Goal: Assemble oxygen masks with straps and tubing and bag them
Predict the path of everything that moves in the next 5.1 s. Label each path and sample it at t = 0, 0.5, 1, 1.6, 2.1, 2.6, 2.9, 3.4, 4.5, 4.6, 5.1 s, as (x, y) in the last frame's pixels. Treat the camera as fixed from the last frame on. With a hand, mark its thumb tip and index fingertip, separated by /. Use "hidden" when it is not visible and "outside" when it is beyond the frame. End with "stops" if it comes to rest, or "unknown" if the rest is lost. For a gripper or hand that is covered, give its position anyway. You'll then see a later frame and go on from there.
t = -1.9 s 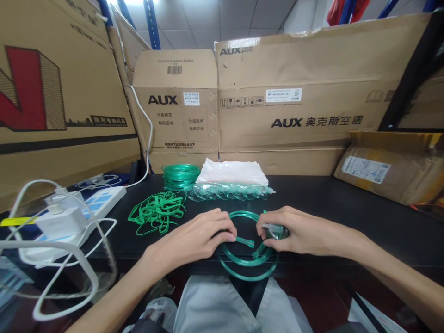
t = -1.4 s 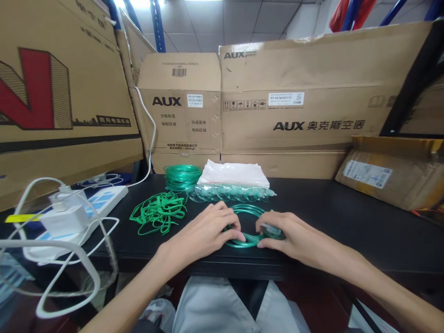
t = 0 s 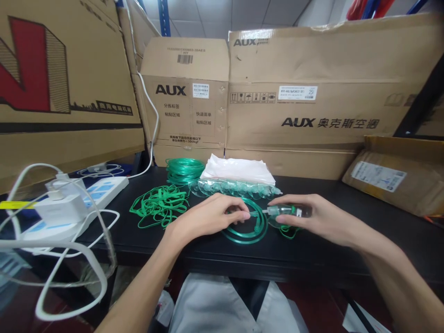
oxygen mask with green strap: (286, 213) (279, 216) (277, 214) (276, 211) (279, 214) (278, 215) (280, 217) (277, 217) (279, 208) (279, 207) (276, 206)
left hand: (251, 215)/(251, 221) (253, 215)/(254, 221) (255, 211)/(258, 219) (259, 210)/(257, 223) (260, 208)/(259, 214) (259, 207)/(260, 208) (258, 206)/(261, 211) (252, 206)/(257, 215) (263, 206)/(264, 221) (262, 204)/(263, 219) (254, 201)/(260, 214)
right hand: (277, 217)/(269, 205) (274, 223)/(265, 210) (270, 217)/(264, 208) (270, 216)/(261, 202) (271, 206)/(270, 220) (272, 205)/(279, 226) (273, 208)/(280, 229) (269, 210)/(277, 225) (274, 212)/(267, 199) (274, 210)/(267, 199) (271, 205)/(268, 200)

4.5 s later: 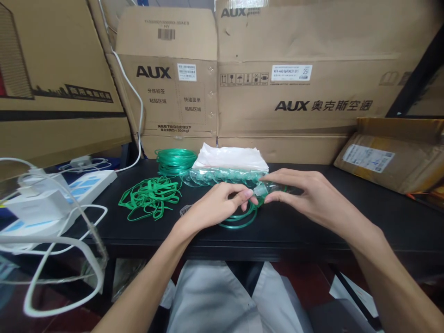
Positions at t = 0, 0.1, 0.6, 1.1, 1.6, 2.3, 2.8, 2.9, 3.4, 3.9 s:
oxygen mask with green strap: (271, 192) (270, 192) (267, 191) (268, 198) (268, 199) (266, 202) (266, 201) (266, 201) (265, 201) (263, 206)
left hand: (254, 191)/(256, 207) (254, 190)/(255, 204) (246, 187)/(252, 200) (246, 189)/(253, 200) (253, 194)/(254, 195) (246, 191)/(251, 198) (243, 193)/(250, 201) (243, 193)/(249, 201) (244, 192)/(244, 207) (247, 197)/(245, 213)
right hand: (266, 197)/(258, 185) (265, 195)/(258, 184) (262, 190)/(260, 186) (263, 190)/(264, 202) (263, 194)/(266, 207) (260, 192)/(269, 211) (261, 195)/(271, 212) (260, 196)/(271, 212) (259, 198)/(270, 213) (258, 202)/(261, 206)

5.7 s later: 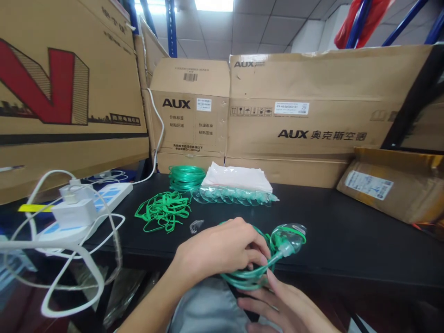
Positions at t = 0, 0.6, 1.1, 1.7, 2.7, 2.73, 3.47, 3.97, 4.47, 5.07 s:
coiled green oxygen tubing: (246, 264) (249, 263) (324, 222) (335, 218) (334, 218) (334, 218) (335, 207) (339, 242) (344, 293) (317, 302)
oxygen mask with green strap: (288, 239) (287, 222) (298, 186) (303, 185) (301, 186) (301, 186) (309, 170) (313, 193) (317, 223) (290, 229)
white and clear packaging bag: hidden hidden (238, 177) (234, 176) hidden hidden (234, 172) (259, 196) (252, 209) (251, 208)
left hand: (263, 260)/(271, 269) (244, 235)/(242, 228) (261, 184)/(257, 186) (269, 182)/(262, 177) unknown
right hand: (268, 269)/(247, 282) (268, 254)/(262, 278) (319, 195)/(325, 206) (330, 194)/(335, 205) (329, 194)/(334, 206) (329, 194)/(334, 206) (343, 180)/(343, 194) unknown

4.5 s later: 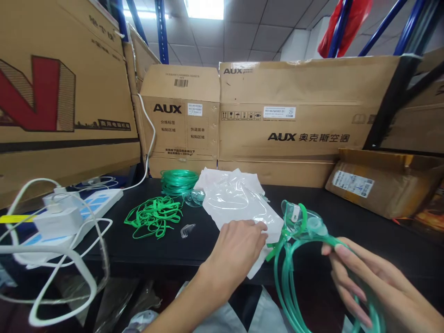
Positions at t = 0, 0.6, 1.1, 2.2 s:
coiled green oxygen tubing: (326, 289) (304, 299) (307, 304) (305, 290)
oxygen mask with green strap: (302, 222) (278, 229) (275, 230) (264, 224)
white and clear packaging bag: (241, 211) (240, 210) (241, 214) (252, 226)
left hand: (266, 234)/(266, 237) (261, 218)/(262, 221) (273, 228)/(279, 221) (289, 238)/(298, 239)
right hand: (330, 242)/(321, 255) (309, 259)/(303, 268) (305, 263)/(309, 286) (307, 257)/(293, 252)

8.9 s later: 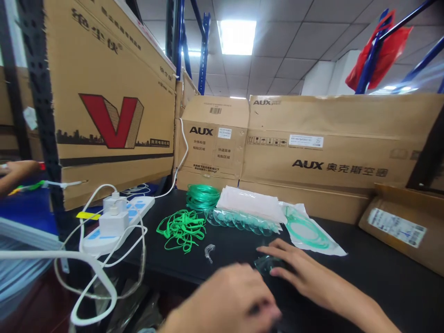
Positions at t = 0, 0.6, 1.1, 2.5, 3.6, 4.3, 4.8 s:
clear oxygen mask without strap: (266, 265) (267, 260) (270, 254) (280, 252) (285, 245) stops
small metal nose clip: hidden hidden hidden (267, 241) (275, 232) stops
left hand: (257, 292)/(261, 292) (218, 259)/(215, 264) (261, 244)/(263, 252) (270, 246)/(273, 244) (278, 227)/(272, 244) (281, 228)/(280, 243) (285, 233)/(281, 248)
right hand: (274, 264)/(262, 245) (274, 269)/(263, 247) (271, 261)/(264, 244) (277, 245)/(268, 245) (275, 240)/(267, 227) (275, 241)/(269, 221) (276, 242)/(272, 218)

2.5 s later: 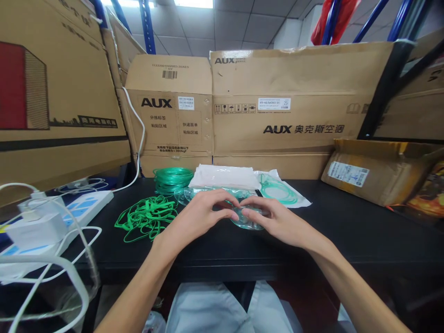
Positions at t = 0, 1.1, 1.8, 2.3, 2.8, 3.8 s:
clear oxygen mask without strap: (248, 216) (251, 209) (251, 207) (252, 208) (252, 203) (253, 203)
small metal nose clip: (235, 209) (241, 199) (241, 199) (242, 197) (242, 190) (247, 192)
left hand: (238, 214)/(241, 211) (243, 193)/(239, 211) (244, 193)/(246, 208) (248, 197)/(247, 213) (243, 189)/(246, 197) (246, 194)/(249, 194)
right hand: (243, 211)/(237, 213) (240, 206)/(232, 195) (240, 207)/(233, 188) (240, 208)/(236, 185) (246, 207)/(241, 191) (256, 198)/(250, 199)

